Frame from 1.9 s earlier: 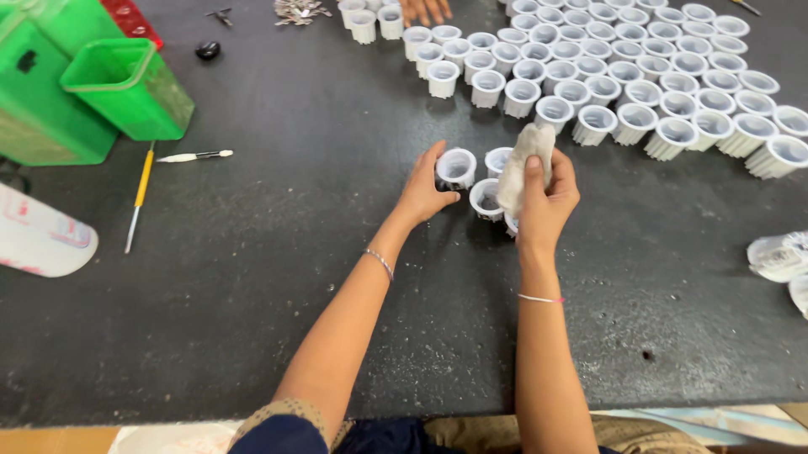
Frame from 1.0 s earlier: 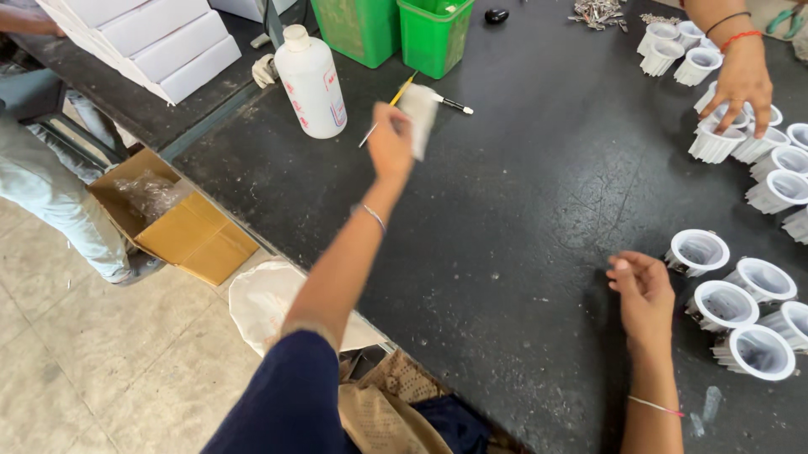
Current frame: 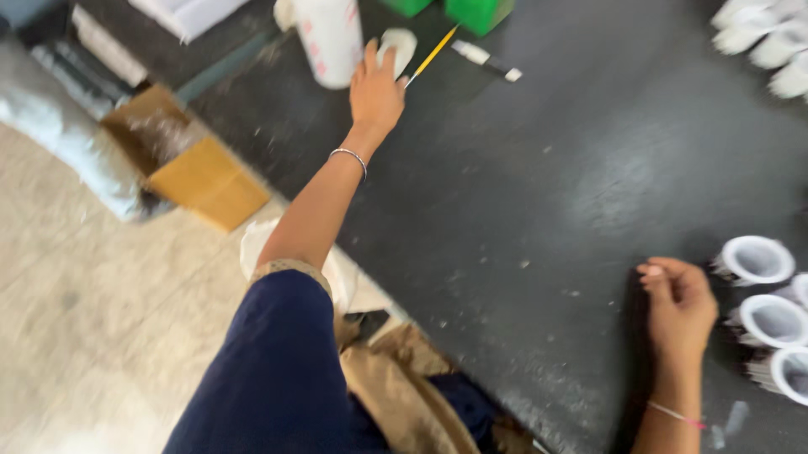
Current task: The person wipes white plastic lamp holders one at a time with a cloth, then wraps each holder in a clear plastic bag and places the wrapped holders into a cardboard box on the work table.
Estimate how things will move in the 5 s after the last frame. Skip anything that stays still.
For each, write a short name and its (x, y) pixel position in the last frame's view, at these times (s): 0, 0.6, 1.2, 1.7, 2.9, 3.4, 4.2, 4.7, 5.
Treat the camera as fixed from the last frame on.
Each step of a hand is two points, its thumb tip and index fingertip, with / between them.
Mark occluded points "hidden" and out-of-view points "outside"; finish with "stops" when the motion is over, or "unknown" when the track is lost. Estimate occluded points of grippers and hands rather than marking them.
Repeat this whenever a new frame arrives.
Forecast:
white plastic sack with orange print: (297, 265) (297, 265) (315, 263) (276, 285) (289, 325) (264, 342) (242, 330) (281, 273) (304, 253)
left hand: (403, 77)/(390, 43) (363, 292)/(332, 274) (368, 336)/(365, 331) (352, 311)/(327, 291) (314, 326)/(311, 320) (330, 264)/(322, 258) (312, 249)/(303, 242) (335, 237)/(328, 230) (359, 242)/(352, 233)
right hand: (654, 270)/(656, 267) (661, 272)/(663, 270) (664, 268)/(653, 270) (665, 274)/(663, 267) (386, 300)/(385, 298) (318, 394)/(303, 344) (352, 375)/(338, 334) (378, 312)/(382, 307) (377, 303)/(382, 298)

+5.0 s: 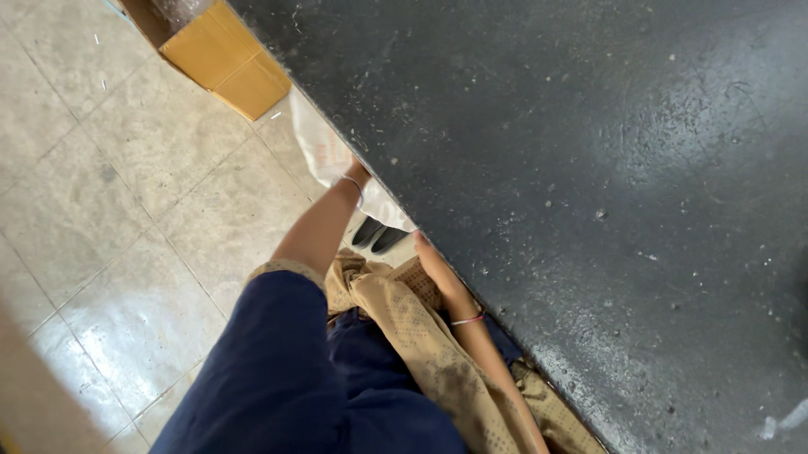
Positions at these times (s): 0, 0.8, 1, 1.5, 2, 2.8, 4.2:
bunch of clear plastic bags: hidden hidden hidden (322, 153) (277, 132) (762, 149) (668, 183)
left hand: (396, 150)/(389, 138) (350, 154)/(323, 137) (341, 139)/(321, 130) (338, 144)/(328, 134) (270, 117)/(268, 116) (799, 123)/(787, 81) (751, 136)/(755, 120)
right hand: (411, 222)/(416, 217) (413, 229)/(415, 218) (411, 230)/(412, 219) (412, 230)/(412, 221) (409, 240)/(409, 227) (768, 184)/outside (797, 230)/outside

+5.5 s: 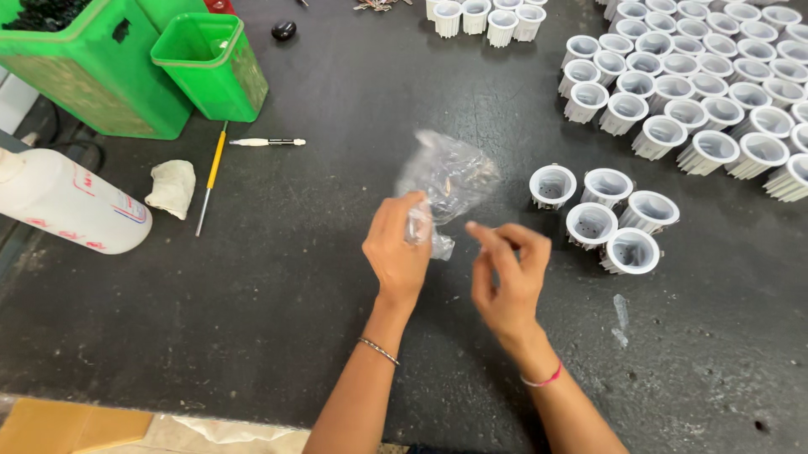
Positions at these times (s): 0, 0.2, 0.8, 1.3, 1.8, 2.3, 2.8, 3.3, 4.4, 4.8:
bunch of clear plastic bags: (429, 236) (456, 244) (501, 312) (504, 316) (416, 270) (399, 272) (400, 264) (440, 317) (436, 290) (456, 311)
clear plastic bag: (448, 177) (462, 179) (518, 236) (507, 238) (495, 245) (440, 228) (440, 226) (427, 215) (410, 200) (431, 213)
white plastic lamp holder: (552, 187) (552, 187) (552, 187) (552, 187) (552, 187) (552, 187) (552, 187) (552, 187) (483, 244) (474, 242)
left hand: (422, 209)/(419, 196) (456, 227)/(458, 207) (523, 304)/(540, 290) (530, 307)/(539, 294) (427, 202)/(424, 200) (392, 217)/(383, 213) (409, 211)/(391, 198) (463, 253)/(453, 232) (443, 227)/(436, 214) (478, 246)/(476, 233)
right hand: (485, 248)/(473, 224) (486, 243)/(473, 218) (490, 225)/(497, 198) (462, 241)/(506, 187) (448, 263)/(504, 184) (449, 271)/(447, 241) (442, 283)/(459, 218) (465, 263)/(462, 223) (505, 230)/(500, 223) (482, 237)/(476, 231)

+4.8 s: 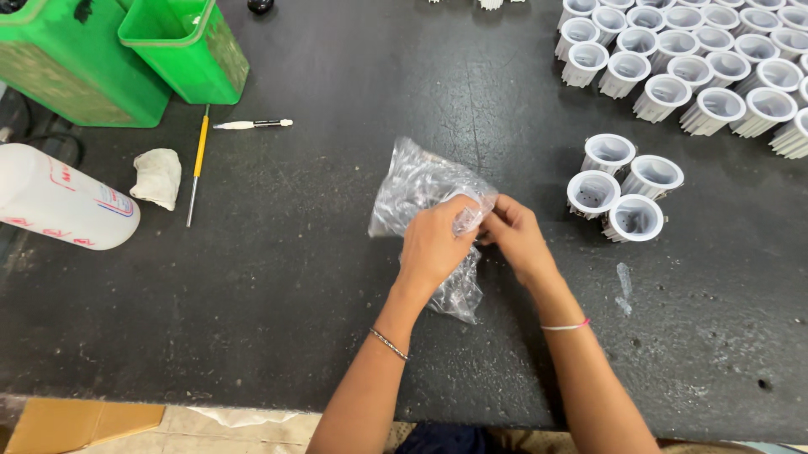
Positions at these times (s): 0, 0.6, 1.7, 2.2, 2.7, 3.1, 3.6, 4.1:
bunch of clear plastic bags: (457, 288) (455, 298) (412, 243) (450, 275) (464, 270) (462, 275) (450, 273) (442, 258)
clear plastic bag: (427, 189) (444, 200) (430, 167) (479, 196) (464, 189) (466, 194) (455, 189) (756, 179)
white plastic lamp holder: (472, 217) (458, 200) (408, 176) (465, 202) (465, 194) (471, 198) (464, 195) (764, 184)
left hand: (476, 221)/(474, 207) (495, 245)/(502, 231) (405, 171)/(406, 160) (472, 214)/(464, 185) (470, 200)/(464, 176) (474, 202)/(469, 179) (459, 195)/(459, 177) (446, 185)/(449, 173)
right hand: (481, 211)/(474, 206) (484, 223)/(470, 206) (503, 193)/(529, 163) (494, 203)/(520, 161) (495, 201)/(496, 182) (501, 200)/(497, 184) (464, 222)/(473, 205) (761, 197)/(751, 196)

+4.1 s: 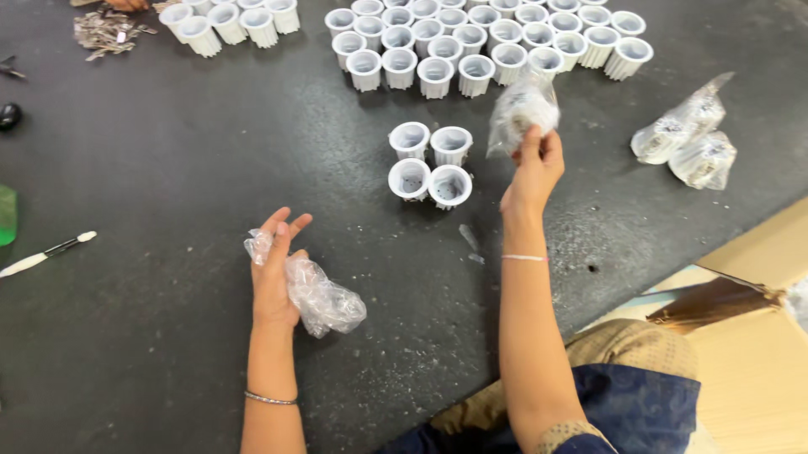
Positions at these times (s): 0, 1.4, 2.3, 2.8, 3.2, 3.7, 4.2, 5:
bunch of clear plastic bags: (316, 293) (313, 254) (278, 288) (274, 302) (249, 254) (291, 260) (338, 262) (373, 277)
clear plastic bag: hidden hidden (314, 214) (324, 222) (274, 208) (274, 190) (319, 214) (353, 212)
left hand: (282, 226)/(287, 211) (251, 228)/(261, 217) (261, 224)/(265, 225) (270, 233)/(285, 225) (251, 231)/(241, 227) (310, 237)/(298, 218) (357, 245)/(352, 231) (388, 273)/(384, 261)
right hand: (533, 126)/(528, 127) (372, 188)/(375, 145) (361, 193)/(364, 190) (365, 189)/(369, 186) (358, 192)/(369, 175) (333, 231)/(330, 202) (338, 222)/(320, 192) (328, 242)/(327, 180)

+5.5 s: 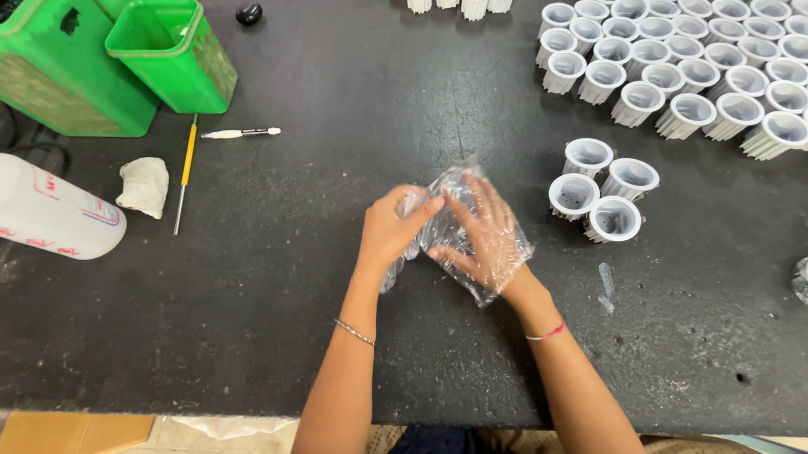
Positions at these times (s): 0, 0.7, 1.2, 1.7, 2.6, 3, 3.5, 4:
bunch of clear plastic bags: (399, 246) (354, 198) (412, 244) (400, 231) (425, 230) (462, 243) (466, 258) (384, 252)
clear plastic bag: (475, 235) (424, 205) (424, 190) (418, 190) (427, 183) (430, 203) (446, 207) (454, 206)
white plastic lamp holder: (573, 197) (573, 197) (573, 197) (570, 192) (472, 207) (452, 215) (439, 206) (437, 207)
left hand: (434, 198)/(418, 192) (374, 183)/(353, 173) (451, 226)/(442, 205) (437, 208)/(423, 199) (456, 217)/(456, 205) (479, 241)/(486, 230) (490, 266)/(495, 249) (400, 180)/(407, 177)
right hand: (433, 255)/(448, 190) (431, 263)/(433, 218) (455, 246)/(456, 220) (548, 204)/(561, 196) (491, 207)/(492, 207) (476, 224)/(465, 217) (464, 227)/(458, 211) (454, 229)/(452, 216)

